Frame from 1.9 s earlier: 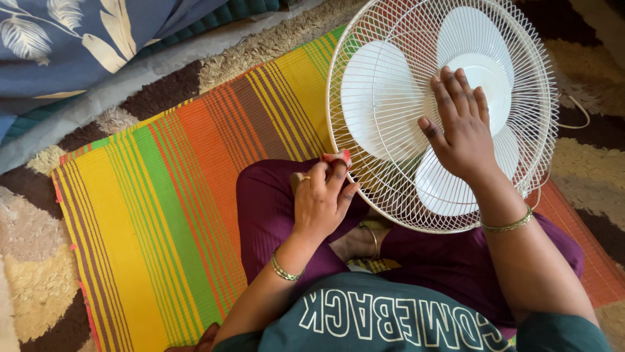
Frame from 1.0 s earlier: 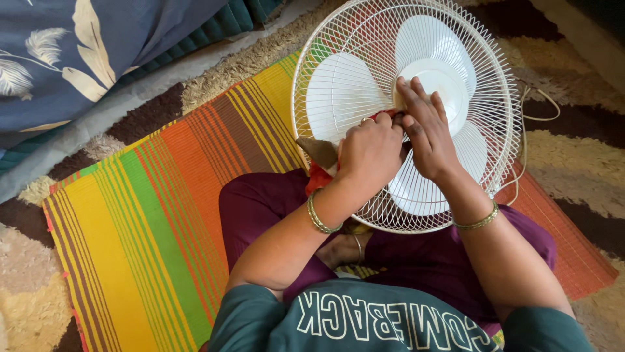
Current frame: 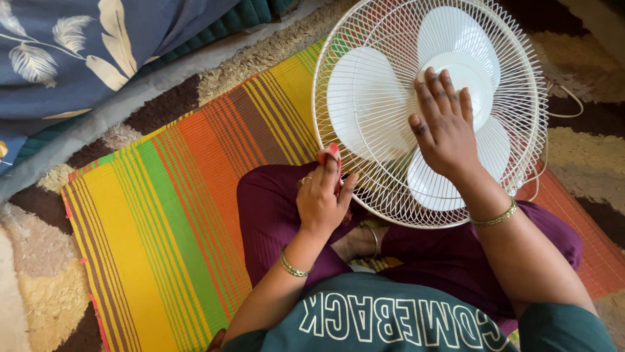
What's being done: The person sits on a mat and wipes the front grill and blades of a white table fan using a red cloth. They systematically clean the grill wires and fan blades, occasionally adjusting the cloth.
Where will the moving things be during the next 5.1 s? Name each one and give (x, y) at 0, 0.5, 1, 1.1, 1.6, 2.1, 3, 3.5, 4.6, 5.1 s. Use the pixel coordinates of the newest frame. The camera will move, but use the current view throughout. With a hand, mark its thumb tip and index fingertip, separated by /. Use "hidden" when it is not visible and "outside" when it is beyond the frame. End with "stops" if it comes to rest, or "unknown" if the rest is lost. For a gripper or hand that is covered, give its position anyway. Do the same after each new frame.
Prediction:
red patterned cloth: (330, 161) (327, 163) (338, 157) (342, 157) (342, 157) (334, 150) (325, 149) (323, 156) (332, 151) (335, 154)
left hand: (357, 176)/(332, 151) (349, 167)/(326, 138) (400, 145)/(381, 115) (405, 146)/(393, 111) (405, 136)/(403, 108) (385, 144)/(364, 119) (355, 153)/(325, 126) (354, 152)/(317, 123) (399, 127)/(380, 103) (403, 124)/(399, 103)
right hand: (413, 113)/(421, 77) (412, 117)/(422, 78) (415, 114)/(434, 70) (421, 112)/(442, 68) (420, 113)/(431, 73) (417, 114)/(430, 72) (401, 122)/(418, 82) (377, 145)/(394, 100) (419, 130)/(461, 84) (415, 134)/(447, 84)

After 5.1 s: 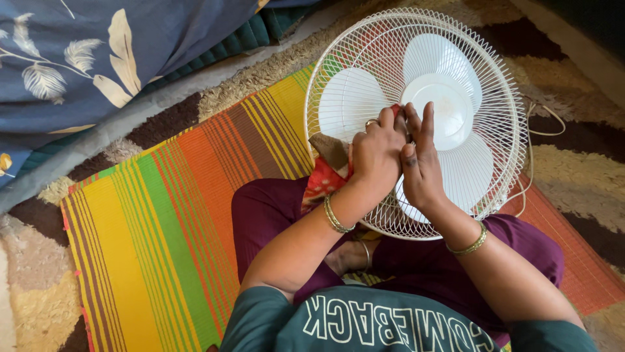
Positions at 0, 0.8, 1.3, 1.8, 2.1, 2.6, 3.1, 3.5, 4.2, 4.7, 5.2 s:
red patterned cloth: (333, 166) (324, 148) (315, 172) (310, 186) (311, 195) (330, 233) (328, 209) (329, 199) (341, 177) (339, 183) (325, 193)
left hand: (397, 139)/(393, 120) (373, 153)/(333, 116) (352, 161)/(311, 120) (342, 160)/(311, 122) (346, 174)/(311, 135) (371, 233)/(342, 191) (355, 210)/(342, 188) (372, 218)/(345, 180) (422, 162)/(403, 131) (413, 164)/(396, 133) (373, 188)/(349, 159)
right hand: (407, 146)/(435, 102) (381, 152)/(401, 112) (377, 153)/(408, 110) (374, 154)/(394, 114) (380, 152)/(392, 112) (423, 121)/(433, 90) (424, 121)/(434, 92) (424, 122)/(433, 92) (432, 120)/(437, 88) (422, 125)/(433, 90) (422, 117)/(424, 99)

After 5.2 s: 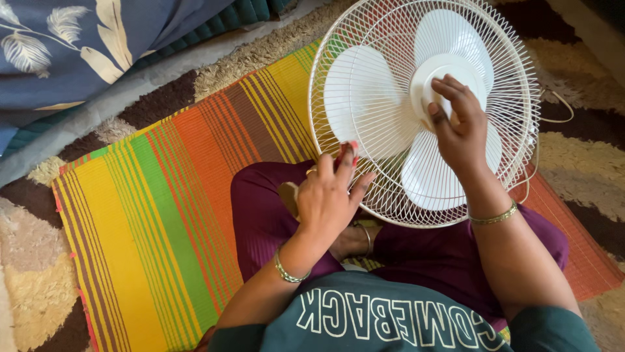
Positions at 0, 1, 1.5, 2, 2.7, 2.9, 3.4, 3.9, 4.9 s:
red patterned cloth: (322, 181) (337, 160) (346, 158) (337, 158) (330, 161) (329, 165) (322, 164) (324, 148) (331, 149)
left hand: (372, 176)/(349, 145) (395, 156)/(377, 126) (412, 130)/(408, 109) (391, 155)/(369, 126) (367, 171)/(325, 137) (366, 173)/(318, 139) (347, 158)/(317, 118) (383, 139)/(365, 109) (401, 123)/(395, 87)
right hand: (428, 101)/(431, 81) (431, 92)/(429, 73) (441, 96)/(429, 77) (424, 103)/(422, 80) (418, 105)/(422, 79) (418, 105)/(423, 77) (408, 110)/(426, 75) (423, 107)/(448, 68) (413, 110)/(435, 70)

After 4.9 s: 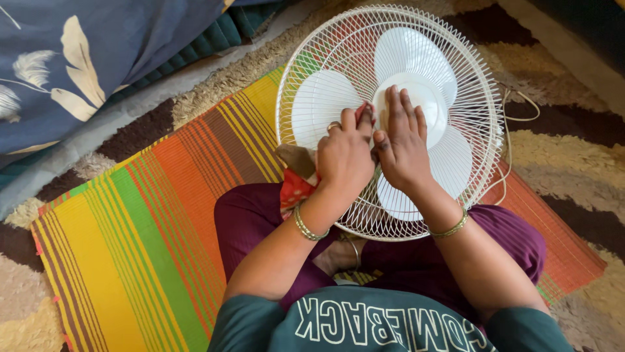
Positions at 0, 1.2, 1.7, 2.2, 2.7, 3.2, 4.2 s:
red patterned cloth: (308, 171) (284, 181) (284, 206) (300, 239) (336, 211) (394, 191) (411, 153)
left hand: (373, 141)/(363, 107) (316, 174)/(281, 129) (314, 182)/(287, 152) (336, 226)/(319, 207) (337, 205)/(335, 188) (362, 187)/(347, 185) (286, 163)/(279, 133)
right hand: (380, 130)/(398, 90) (376, 132)/(396, 92) (372, 140)/(376, 101) (387, 136)/(375, 107) (351, 206)/(337, 155) (441, 146)/(425, 159) (353, 169)/(362, 121)

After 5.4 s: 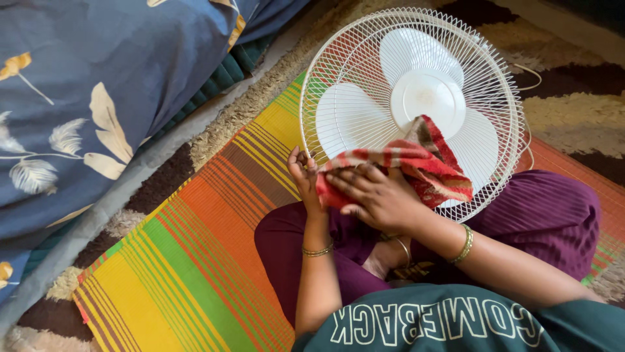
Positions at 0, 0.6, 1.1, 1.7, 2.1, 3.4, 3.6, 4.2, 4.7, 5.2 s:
red patterned cloth: (405, 168) (431, 154) (423, 167) (429, 185) (417, 135) (408, 143) (404, 120) (353, 102) (362, 113) (375, 124)
white table fan: (421, 110) (428, 128) (424, 139) (414, 130) (417, 128) (420, 122) (419, 122) (423, 124) (422, 125) (428, 127)
left hand: (311, 160)/(298, 147) (310, 174)/(306, 165) (316, 135)/(297, 126) (320, 144)/(296, 140) (325, 141)/(295, 127) (314, 145)/(303, 123) (315, 142)/(304, 123) (294, 150)/(284, 138) (299, 159)/(282, 139) (312, 161)/(299, 146)
right hand: (344, 209)/(334, 174) (362, 171)/(366, 128) (360, 195)/(357, 156) (372, 215)/(362, 183) (353, 163)/(349, 126) (349, 191)/(335, 168) (353, 176)/(332, 150) (299, 153)/(296, 142) (303, 155)/(298, 138) (321, 167)/(312, 138)

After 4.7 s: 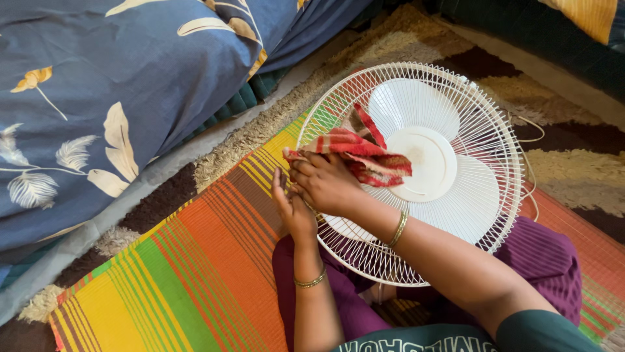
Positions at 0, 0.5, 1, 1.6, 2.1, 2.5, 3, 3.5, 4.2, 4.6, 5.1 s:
red patterned cloth: (356, 154) (368, 165) (366, 169) (376, 171) (441, 212) (436, 176) (459, 155) (473, 187) (460, 170) (472, 198) (442, 203)
left hand: (293, 191)/(278, 171) (303, 197)/(292, 182) (448, 242)/(441, 237) (349, 207)/(349, 180) (362, 162)/(342, 140) (363, 163)/(346, 140) (378, 168)/(350, 140) (377, 170)/(350, 142) (379, 170)/(351, 142) (376, 170)/(349, 143) (387, 183)/(367, 163)
right hand: (296, 189)/(293, 172) (313, 202)/(306, 173) (311, 206)/(307, 173) (324, 205)/(323, 176) (369, 230)/(382, 186) (372, 190)/(365, 159) (391, 155)/(400, 120) (392, 212)/(403, 176) (389, 176)/(398, 138) (393, 211)/(408, 175) (459, 170)/(445, 146)

